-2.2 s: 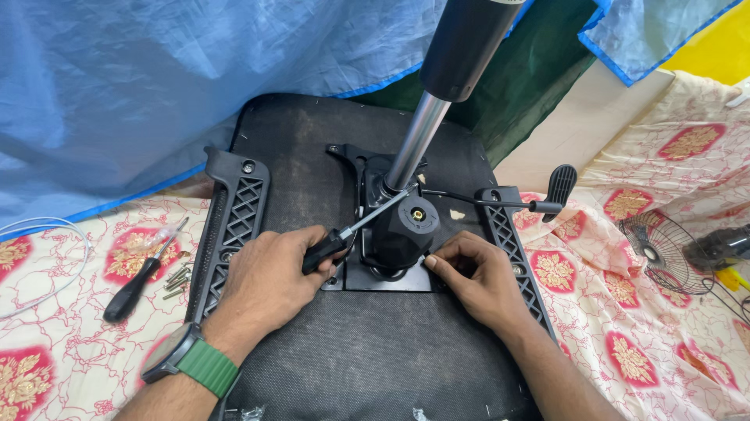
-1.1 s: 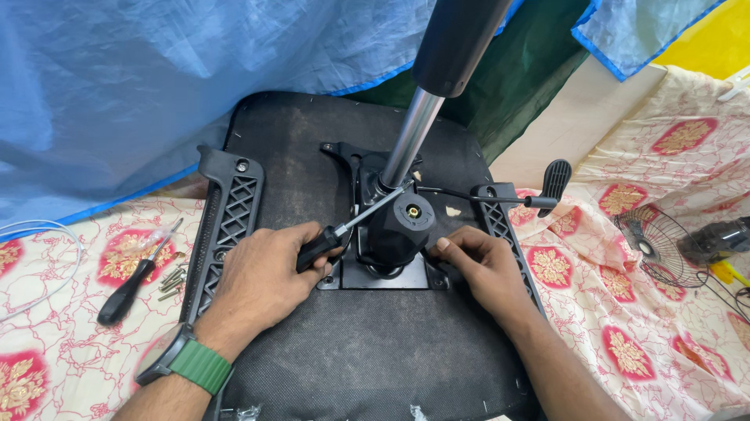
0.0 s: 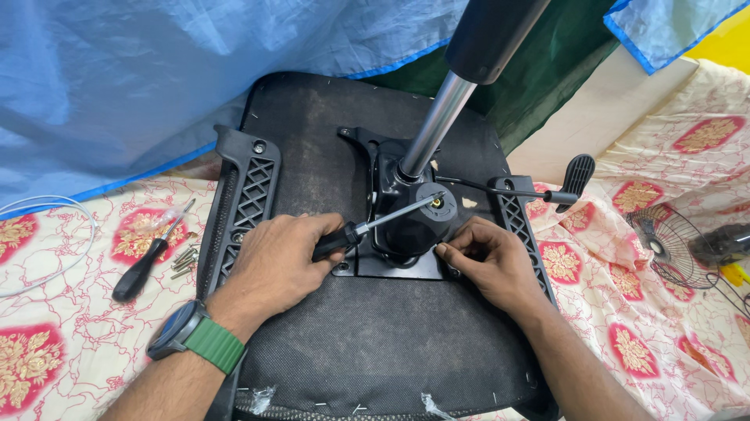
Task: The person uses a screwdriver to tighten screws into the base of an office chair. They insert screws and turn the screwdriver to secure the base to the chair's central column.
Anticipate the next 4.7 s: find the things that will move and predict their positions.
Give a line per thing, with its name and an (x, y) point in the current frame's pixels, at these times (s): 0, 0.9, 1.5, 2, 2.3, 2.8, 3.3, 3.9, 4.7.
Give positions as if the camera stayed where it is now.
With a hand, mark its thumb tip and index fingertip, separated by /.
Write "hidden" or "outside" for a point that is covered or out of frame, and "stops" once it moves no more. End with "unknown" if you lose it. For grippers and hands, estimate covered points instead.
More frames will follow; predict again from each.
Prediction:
large black-handled screwdriver: (356, 232) (357, 228) (357, 229) (356, 228) (354, 231) (353, 235) (353, 231) (346, 215) (313, 243)
left hand: (340, 255)/(333, 257) (339, 254)/(332, 257) (340, 256)/(332, 256) (343, 255)/(332, 260) (339, 257)/(334, 257) (332, 261)/(334, 269) (337, 257)/(333, 261) (342, 250)/(317, 255) (302, 305)/(298, 273)
right hand: (442, 251)/(451, 256) (442, 254)/(447, 257) (445, 255)/(446, 256) (439, 250)/(444, 244) (438, 251)/(433, 242) (440, 251)/(432, 242) (440, 251)/(435, 244) (500, 208)/(482, 211) (287, 246)/(290, 246)

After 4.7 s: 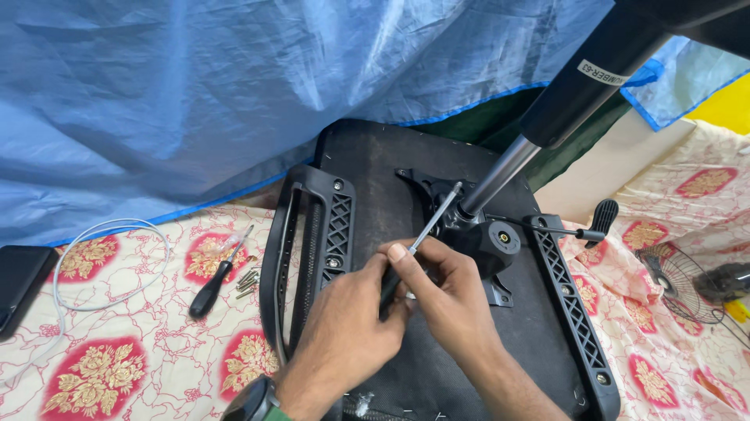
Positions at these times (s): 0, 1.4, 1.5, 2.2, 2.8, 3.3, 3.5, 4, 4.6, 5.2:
large black-handled screwdriver: (410, 253) (425, 307) (425, 307) (428, 323) (437, 328) (434, 324) (434, 314) (449, 277) (463, 280) (506, 282)
metal screw: hidden hidden hidden hidden hidden hidden hidden (376, 238) (414, 282) (425, 268)
metal screw: hidden hidden hidden hidden hidden hidden hidden hidden (423, 278) (467, 267)
left hand: (405, 303)/(393, 277) (239, 275)/(237, 267) (241, 278)/(238, 269) (243, 285)/(238, 274) (234, 280)/(238, 271) (237, 271)/(236, 272) (247, 269)/(239, 269) (372, 253)/(366, 235) (429, 284)/(420, 271) (429, 276)/(422, 265)
right hand: (395, 255)/(383, 255) (401, 288)/(408, 281) (402, 288)/(408, 281) (402, 303)/(405, 294) (420, 312)/(414, 295) (419, 323)/(415, 290) (427, 308)/(414, 290) (427, 263)/(418, 261) (434, 270)/(429, 275) (481, 275)/(477, 271)

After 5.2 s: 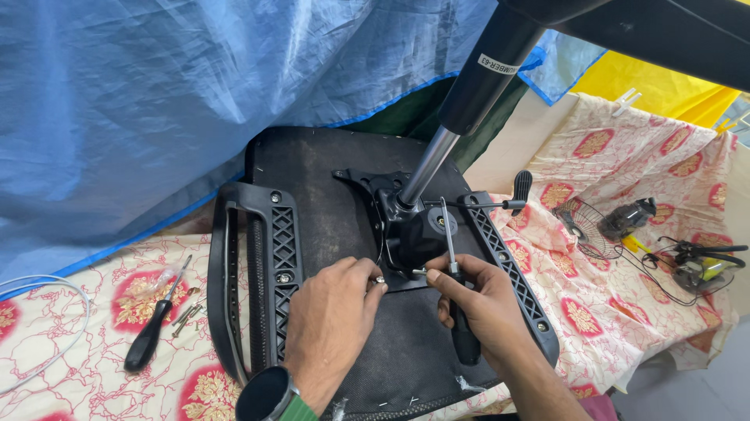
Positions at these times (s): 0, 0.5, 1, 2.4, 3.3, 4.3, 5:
large black-handled screwdriver: (455, 278) (490, 287) (496, 296) (478, 278) (476, 284) (478, 276) (479, 277)
metal screw: (418, 271) (458, 277) (467, 285) (450, 269) (455, 273) (453, 271) (461, 274)
right hand: (431, 277)/(428, 273) (469, 279)/(466, 275) (477, 290)/(473, 283) (457, 275)/(454, 278) (455, 280)/(450, 280) (454, 277)/(456, 270) (445, 287)/(451, 270)

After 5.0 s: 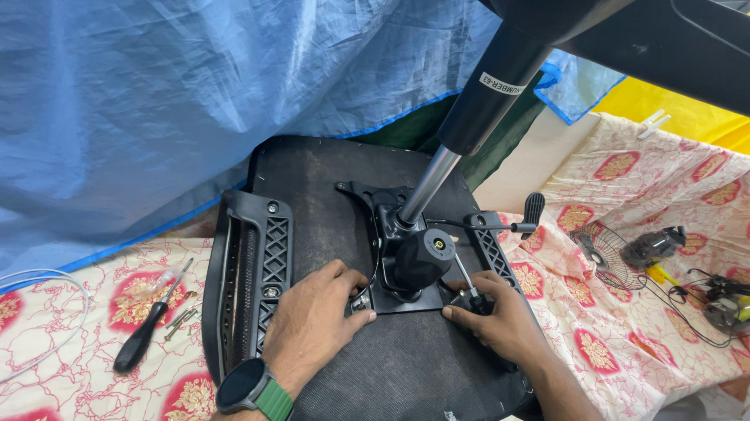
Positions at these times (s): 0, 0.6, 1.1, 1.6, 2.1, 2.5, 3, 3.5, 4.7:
large black-handled screwdriver: (478, 301) (476, 297) (480, 300) (482, 299) (487, 299) (510, 305) (480, 282) (449, 285) (469, 232)
left hand: (372, 319)/(362, 285) (372, 320)/(362, 288) (365, 318)/(367, 284) (365, 315)/(367, 292) (364, 315)/(364, 285) (374, 316)/(361, 284) (371, 324)/(365, 285) (365, 310)/(366, 300) (367, 313)/(367, 300)
right hand: (441, 309)/(450, 291) (444, 313)/(449, 293) (447, 313)/(450, 295) (452, 309)/(454, 294) (451, 307)/(457, 288) (510, 313)/(487, 278) (497, 296)/(479, 271) (477, 320)/(467, 278) (545, 212)/(534, 201)

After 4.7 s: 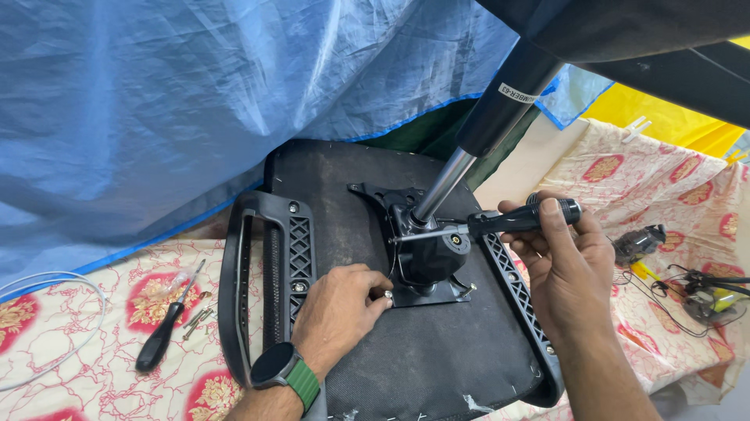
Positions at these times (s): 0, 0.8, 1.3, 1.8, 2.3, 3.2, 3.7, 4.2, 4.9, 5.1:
large black-handled screwdriver: (483, 225) (450, 250) (440, 247) (430, 247) (425, 239) (404, 233) (410, 234) (412, 241) (416, 244) (421, 247)
right hand: (553, 203)/(542, 195) (483, 220)/(487, 190) (457, 225)/(462, 192) (443, 227)/(442, 179) (432, 227)/(429, 177) (404, 222)/(401, 164) (422, 223)/(420, 163) (416, 232)/(422, 185) (429, 226)/(427, 183) (420, 224)/(433, 191)

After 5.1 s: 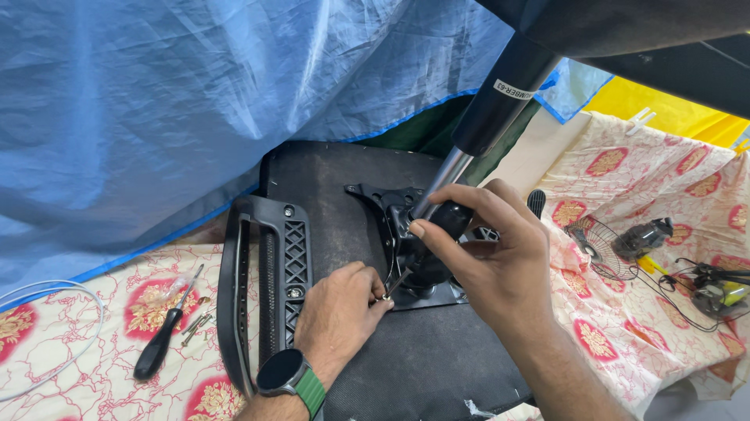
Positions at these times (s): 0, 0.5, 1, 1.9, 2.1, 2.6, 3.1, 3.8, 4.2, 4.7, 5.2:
large black-handled screwdriver: (420, 253) (419, 245) (417, 245) (405, 244) (403, 245) (405, 249) stops
left hand: (391, 307)/(375, 301) (385, 304)/(377, 296) (391, 304)/(376, 296) (393, 303)/(380, 294) (393, 303)/(382, 295) (391, 303)/(382, 292) (392, 302)/(381, 294) (393, 303)/(382, 289) stops
right hand: (419, 229)/(432, 194) (431, 231)/(438, 178) (431, 235)/(430, 176) (429, 224)/(413, 177) (410, 222)/(405, 179) (424, 223)/(411, 183) (422, 229)/(418, 184) (411, 218)/(415, 178) (403, 228)/(403, 191) (406, 227)/(403, 187) (412, 218)/(409, 178)

